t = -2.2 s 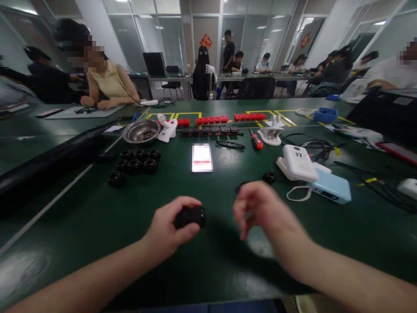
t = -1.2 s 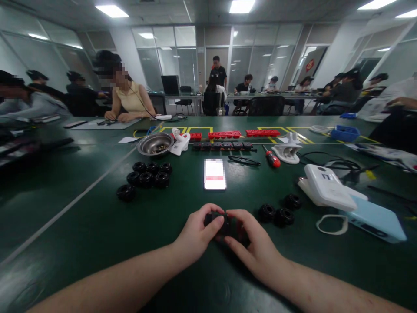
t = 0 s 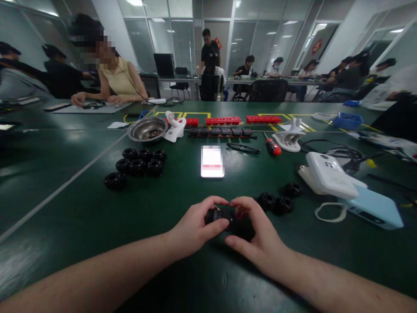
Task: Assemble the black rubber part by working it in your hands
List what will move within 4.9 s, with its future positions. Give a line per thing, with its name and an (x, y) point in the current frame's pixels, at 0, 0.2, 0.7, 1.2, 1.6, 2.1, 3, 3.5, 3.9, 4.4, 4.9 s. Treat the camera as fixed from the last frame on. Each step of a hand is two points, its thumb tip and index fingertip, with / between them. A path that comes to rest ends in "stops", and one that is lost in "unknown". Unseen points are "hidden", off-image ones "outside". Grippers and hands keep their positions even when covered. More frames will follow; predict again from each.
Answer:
right hand: (228, 232)/(231, 205) (231, 217)/(230, 221) (229, 220)/(232, 223) (227, 227)/(228, 214) (226, 231)/(223, 213) (225, 230)/(228, 220) (230, 223)/(235, 232) (231, 221)/(234, 227) (228, 225)/(229, 217) (229, 222)/(233, 230) (227, 228)/(230, 225)

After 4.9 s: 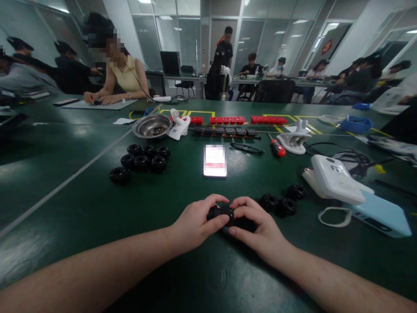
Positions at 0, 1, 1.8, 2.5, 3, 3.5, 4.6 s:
left hand: (227, 216)/(228, 204) (228, 218)/(225, 192) (226, 212)/(224, 188) (223, 208)/(225, 190) (225, 212)/(227, 191) (228, 224)/(228, 192) (226, 212)/(228, 197)
right hand: (228, 227)/(230, 224) (229, 221)/(230, 229) (228, 226)/(226, 230) (227, 225)/(227, 232) (229, 223)/(228, 232) (234, 214)/(231, 227) (229, 229)/(225, 227)

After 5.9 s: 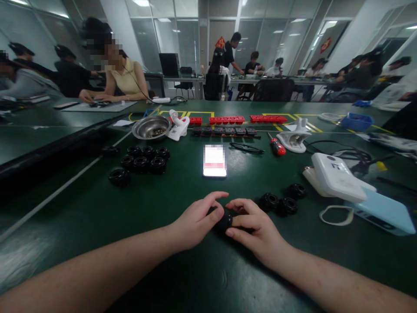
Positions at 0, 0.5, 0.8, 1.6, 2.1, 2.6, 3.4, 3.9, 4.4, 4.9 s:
left hand: (224, 207)/(229, 196) (225, 226)/(228, 194) (224, 208)/(229, 196) (228, 216)/(229, 200) (226, 210)/(230, 195) (226, 224)/(228, 192) (228, 232)/(228, 194) (228, 220)/(230, 199) (226, 213)/(231, 198) (229, 228)/(229, 194)
right hand: (226, 229)/(227, 234) (229, 221)/(229, 234) (227, 232)/(228, 234) (229, 229)/(228, 235) (229, 221)/(228, 232) (229, 220)/(226, 231) (229, 221)/(229, 234) (230, 224)/(228, 236) (228, 230)/(229, 236) (229, 222)/(228, 233)

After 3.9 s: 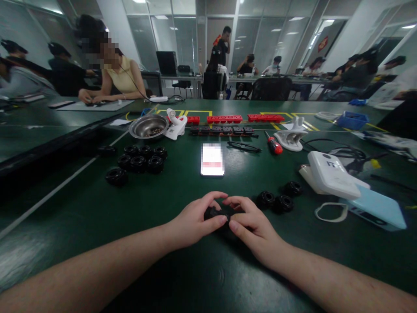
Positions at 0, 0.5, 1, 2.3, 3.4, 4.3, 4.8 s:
left hand: (226, 218)/(228, 198) (224, 212)/(229, 198) (226, 227)/(227, 193) (225, 219)/(227, 197) (228, 231)/(228, 194) (222, 210)/(227, 193) (227, 232)/(228, 194)

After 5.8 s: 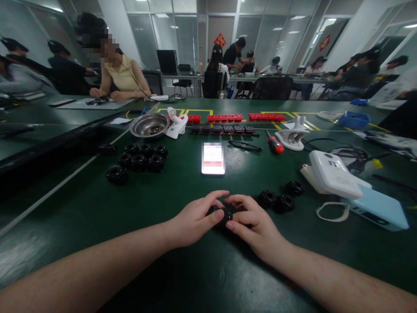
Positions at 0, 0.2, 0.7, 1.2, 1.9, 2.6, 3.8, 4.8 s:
left hand: (225, 211)/(230, 194) (227, 214)/(230, 197) (226, 222)/(229, 192) (228, 228)/(229, 196) (226, 216)/(229, 199) (226, 214)/(228, 193) (225, 212)/(229, 197) (224, 223)/(228, 191)

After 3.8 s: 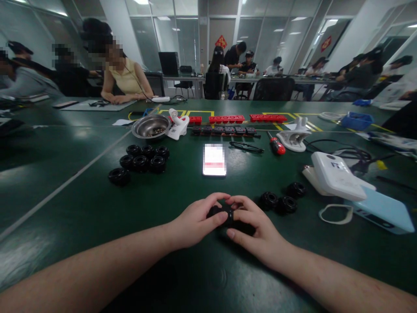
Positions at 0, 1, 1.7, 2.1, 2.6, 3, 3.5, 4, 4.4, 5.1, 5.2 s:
left hand: (226, 213)/(230, 198) (225, 224)/(229, 192) (230, 227)/(221, 207) (225, 207)/(231, 204) (223, 205)/(229, 200) (227, 213)/(228, 198) (234, 231)/(224, 204) (230, 219)/(229, 203) (228, 217)/(225, 194) (227, 211)/(226, 198) (227, 211)/(227, 198)
right hand: (228, 230)/(226, 227) (227, 225)/(226, 230) (234, 217)/(241, 207) (237, 228)/(232, 216) (232, 229)/(227, 211) (232, 221)/(229, 208) (234, 211)/(231, 210) (232, 223)/(239, 192) (232, 218)/(229, 204) stops

